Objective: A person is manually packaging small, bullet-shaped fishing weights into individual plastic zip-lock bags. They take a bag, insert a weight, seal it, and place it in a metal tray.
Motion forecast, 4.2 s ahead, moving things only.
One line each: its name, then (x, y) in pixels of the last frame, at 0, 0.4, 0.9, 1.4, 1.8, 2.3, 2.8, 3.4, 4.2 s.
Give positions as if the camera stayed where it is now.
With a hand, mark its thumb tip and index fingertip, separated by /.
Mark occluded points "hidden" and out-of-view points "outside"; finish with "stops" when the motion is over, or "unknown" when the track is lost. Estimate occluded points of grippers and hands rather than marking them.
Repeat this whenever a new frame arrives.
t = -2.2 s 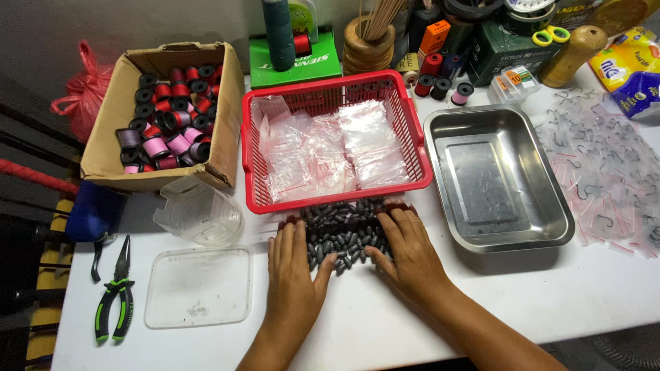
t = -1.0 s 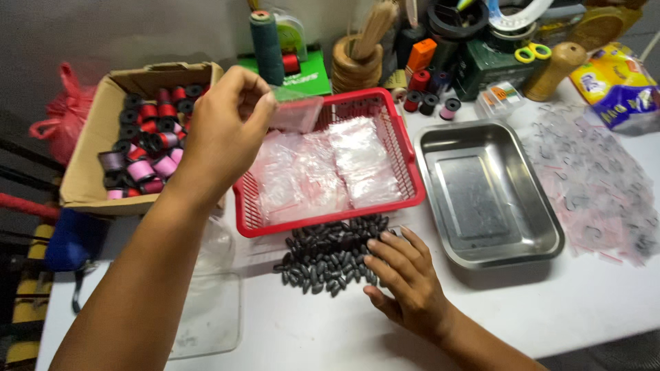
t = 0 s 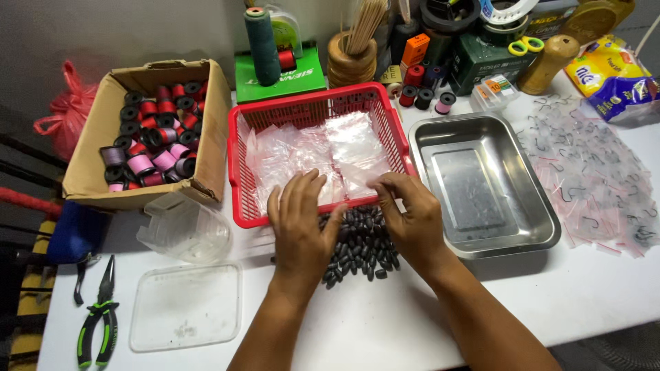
small clear zip-lock bag: (360, 178) (361, 181) (362, 182) (359, 186) (363, 186) (396, 167) (364, 191) (360, 221) (351, 219)
left hand: (347, 205)/(325, 178) (350, 210)/(338, 203) (349, 212)/(337, 204) (323, 216)/(315, 208) (325, 220)/(316, 213) (331, 210)/(306, 184) (368, 227)/(349, 191) (364, 233)/(355, 208) (352, 225)/(350, 209)
right hand: (374, 183)/(374, 183) (373, 181)/(375, 183) (381, 178)/(378, 178) (371, 183)/(368, 182) (374, 182)/(373, 183) (405, 172)/(406, 163) (380, 190)/(381, 188) (363, 202)/(376, 227) (354, 220)/(368, 232)

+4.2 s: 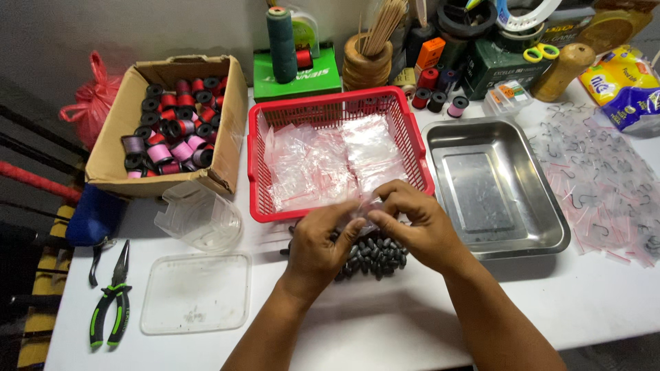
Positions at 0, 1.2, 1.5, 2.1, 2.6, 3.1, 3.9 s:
small clear zip-lock bag: (363, 213) (382, 212) (372, 223) (283, 178) (295, 142) hidden hidden
left hand: (364, 219)/(362, 204) (399, 245)/(378, 197) (389, 238)/(371, 201) (301, 172)/(286, 151) (297, 137)/(293, 138) (345, 178)/(340, 158) (355, 189)/(334, 156)
right hand: (366, 214)/(379, 227) (397, 193)/(351, 216) (392, 205)/(344, 235) (459, 178)/(391, 190) (484, 166)/(418, 173) (453, 163)/(414, 173) (440, 163)/(416, 173)

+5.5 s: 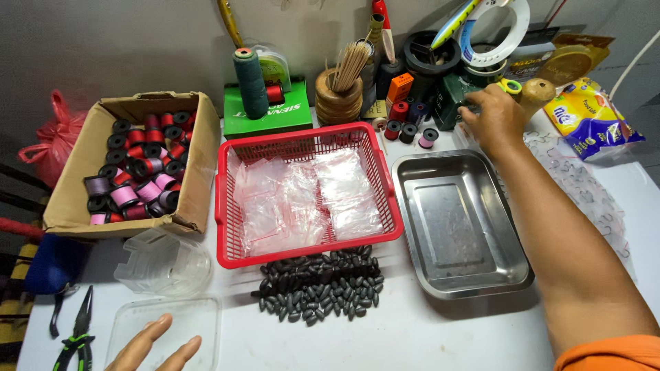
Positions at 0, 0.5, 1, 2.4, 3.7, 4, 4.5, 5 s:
thin metal needle: hidden (475, 81) (404, 229) (401, 256) hidden hidden hidden hidden
left hand: outside/(201, 342) (198, 360)/(212, 323) (361, 276)/(352, 242) outside/(335, 369) (357, 317)/(357, 316) (357, 311)/(355, 309) (367, 324)/(358, 314) (349, 333)/(339, 302)
right hand: (462, 108)/(466, 98) (496, 91)/(497, 95) (416, 220)/(422, 225) (430, 221)/(419, 220) (414, 230)/(407, 221) (413, 232)/(415, 217) (418, 237)/(424, 221) (415, 236)/(416, 228)

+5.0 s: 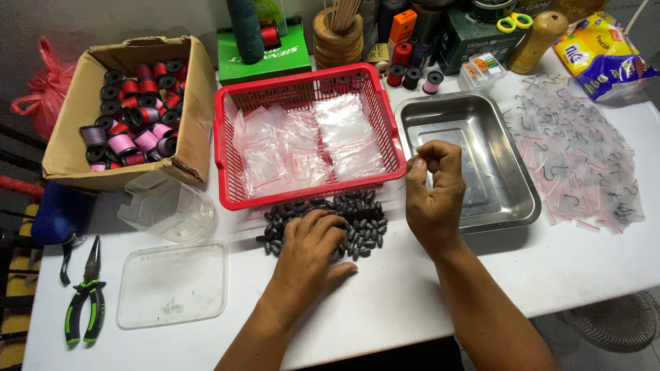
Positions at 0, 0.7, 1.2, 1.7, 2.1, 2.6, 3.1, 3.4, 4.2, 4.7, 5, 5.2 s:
thin metal needle: hidden (391, 185) (392, 189) (394, 188) (395, 189) (394, 182) (393, 175) (381, 155) (366, 168) (356, 186) stops
dark bullet-shaped fishing weight: hidden hidden hidden hidden hidden (323, 247) (333, 182) (322, 180) (326, 192) (325, 193) (328, 195) (331, 197)
left hand: (354, 272)/(343, 241) (325, 273)/(318, 249) (331, 262)/(323, 252) (327, 246)/(320, 244) (331, 247)/(323, 244) (333, 249)/(325, 244) (334, 189)/(337, 175) (327, 183)/(321, 174) (333, 195)/(326, 187) (334, 194)/(319, 195) (337, 197)/(325, 193) (340, 199)/(331, 194)
right hand: (419, 162)/(419, 154) (406, 167)/(407, 164) (408, 167)/(405, 163) (409, 165)/(402, 162) (409, 167)/(403, 163) (400, 180)/(384, 177) (404, 141)/(390, 130) (403, 144)/(391, 128) (393, 158)/(388, 157) (382, 169)/(377, 165) (378, 171)/(373, 166) (377, 171)/(373, 168)

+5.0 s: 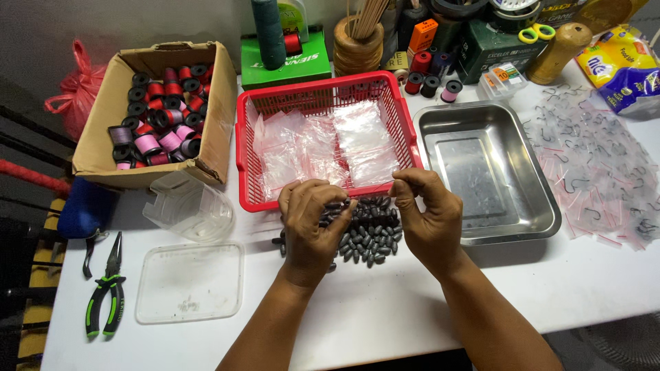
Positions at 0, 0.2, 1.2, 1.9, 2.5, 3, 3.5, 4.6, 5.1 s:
right hand: (400, 180)/(395, 176) (399, 180)/(395, 178) (386, 194)/(379, 186) (383, 194)/(377, 190) stops

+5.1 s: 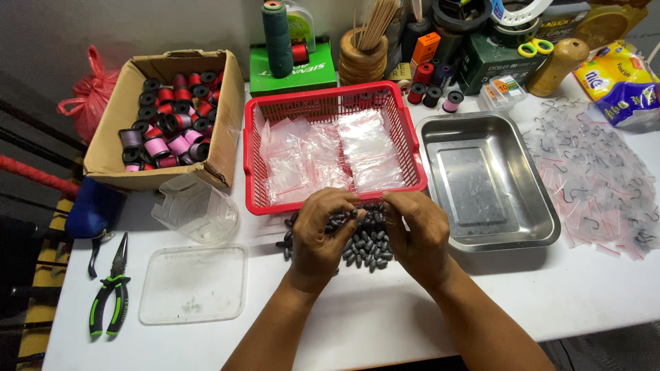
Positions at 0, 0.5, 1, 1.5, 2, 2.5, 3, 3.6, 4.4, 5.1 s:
dark bullet-shaped fishing weight: (355, 211) (355, 212) (355, 209) (355, 209) (358, 210) (367, 212) (371, 213) (368, 214) stops
left hand: (365, 213)/(354, 211) (365, 214)/(355, 207) (361, 211)/(358, 202) (362, 212)/(357, 202) (364, 213)/(359, 204) (368, 217)/(365, 206) (371, 218)/(366, 206) (369, 217)/(379, 207) (370, 220)/(377, 212) (372, 225)/(371, 214)
right hand: (385, 203)/(380, 195) (386, 206)/(380, 195) (389, 206)/(383, 196) (387, 223)/(381, 213) (382, 222)/(374, 213) (387, 213)/(381, 205) (393, 199)/(386, 195) (380, 193)/(371, 188) (381, 194)/(372, 194) (373, 200)/(365, 202)

